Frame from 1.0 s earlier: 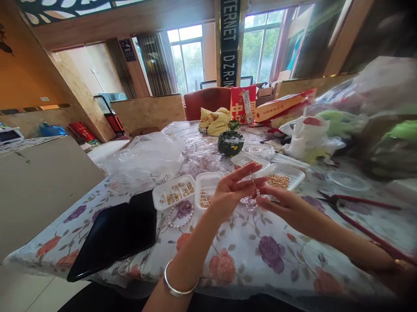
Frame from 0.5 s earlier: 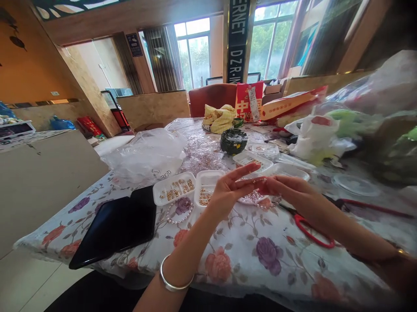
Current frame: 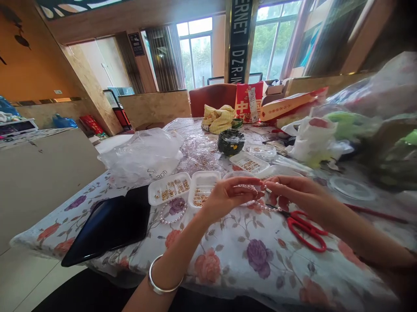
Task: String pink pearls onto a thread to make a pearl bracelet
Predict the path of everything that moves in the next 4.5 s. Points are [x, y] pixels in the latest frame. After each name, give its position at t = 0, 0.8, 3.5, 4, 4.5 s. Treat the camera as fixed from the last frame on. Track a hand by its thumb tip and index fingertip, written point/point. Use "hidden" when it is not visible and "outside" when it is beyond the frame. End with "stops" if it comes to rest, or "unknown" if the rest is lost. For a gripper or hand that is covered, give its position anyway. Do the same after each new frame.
pink pearl strand on thread: [253, 196] [272, 228] hidden hidden [264, 227]
left hand: [256, 197]/[260, 182] [267, 225]/[274, 213] unknown
right hand: [267, 185]/[266, 198] [265, 194]/[275, 203] [175, 188]/[176, 185] [179, 184]/[179, 183] [181, 170]/[181, 170]

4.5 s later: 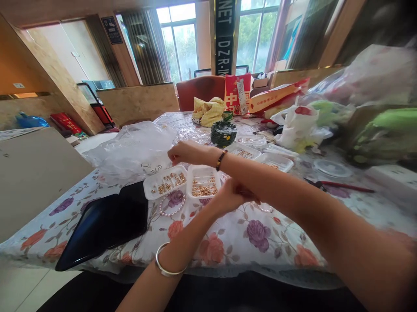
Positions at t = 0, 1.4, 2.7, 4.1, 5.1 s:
pink pearl strand on thread: [262, 206] [251, 195] stops
left hand: [262, 194]/[259, 188] [246, 172]/[246, 169] [248, 175]/[249, 169] [250, 172]/[249, 172] [246, 169]/[246, 175]
right hand: [176, 163]/[177, 163] [233, 179]/[237, 181] [247, 175]/[248, 176] [254, 173]/[251, 175] [254, 172]/[252, 174]

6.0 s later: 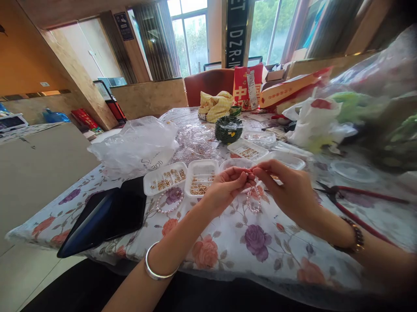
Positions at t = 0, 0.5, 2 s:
right hand: [256, 171]/[254, 174] [255, 172]/[254, 176] [250, 178]/[253, 177]

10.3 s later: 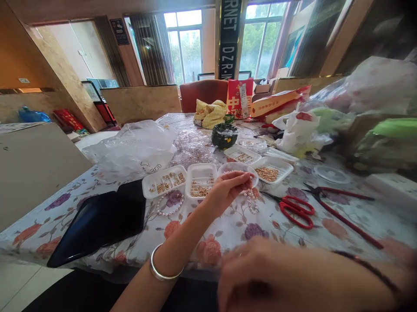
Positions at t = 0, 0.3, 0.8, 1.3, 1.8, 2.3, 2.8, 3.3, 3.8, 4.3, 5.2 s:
pink pearl strand on thread: [251, 198] [251, 198] [252, 197] [255, 197] [257, 197] [258, 197] [258, 198] [256, 191] [253, 186] stops
left hand: [250, 175]/[252, 177] [249, 175]/[252, 176] [252, 176]/[256, 178] [253, 176]/[260, 178] [247, 168]/[260, 175] [245, 165]/[263, 175] [247, 165]/[265, 175] [239, 161]/[261, 167] [226, 158]/[251, 159] [221, 157]/[248, 156] [223, 157]/[251, 156]
right hand: [237, 291]/[232, 298] [257, 185]/[255, 186] [257, 185]/[249, 177] [270, 187]/[256, 177] [271, 184]/[257, 174] [273, 188]/[259, 176] [276, 188]/[263, 175] [272, 167]/[268, 166] [266, 166]/[263, 168] [259, 175]/[258, 176] [259, 173]/[256, 175]

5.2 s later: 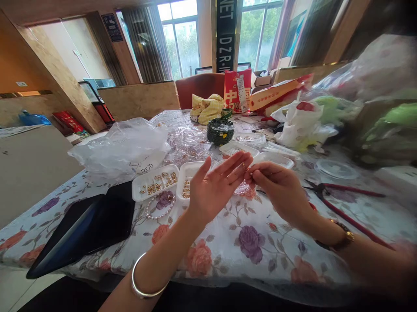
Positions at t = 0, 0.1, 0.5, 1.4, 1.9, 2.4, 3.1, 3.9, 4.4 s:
pink pearl strand on thread: [245, 186] [245, 186] [245, 186] [244, 185] [244, 185] [244, 186] [248, 187] [249, 191] [253, 190]
left hand: [210, 155]/[242, 153] [211, 155]/[242, 153] [212, 155]/[243, 153] [214, 157]/[242, 153] [215, 157]/[244, 153] [221, 159]/[248, 155] [226, 159]/[255, 158] [230, 161]/[251, 158] [246, 171]/[256, 166]
right hand: [251, 172]/[248, 175] [251, 172]/[248, 175] [251, 171]/[248, 173] [250, 172]/[248, 173] [251, 173]/[249, 173] [250, 175]/[248, 174] [263, 190]/[245, 183] [263, 182]/[248, 182] [266, 180]/[254, 172]

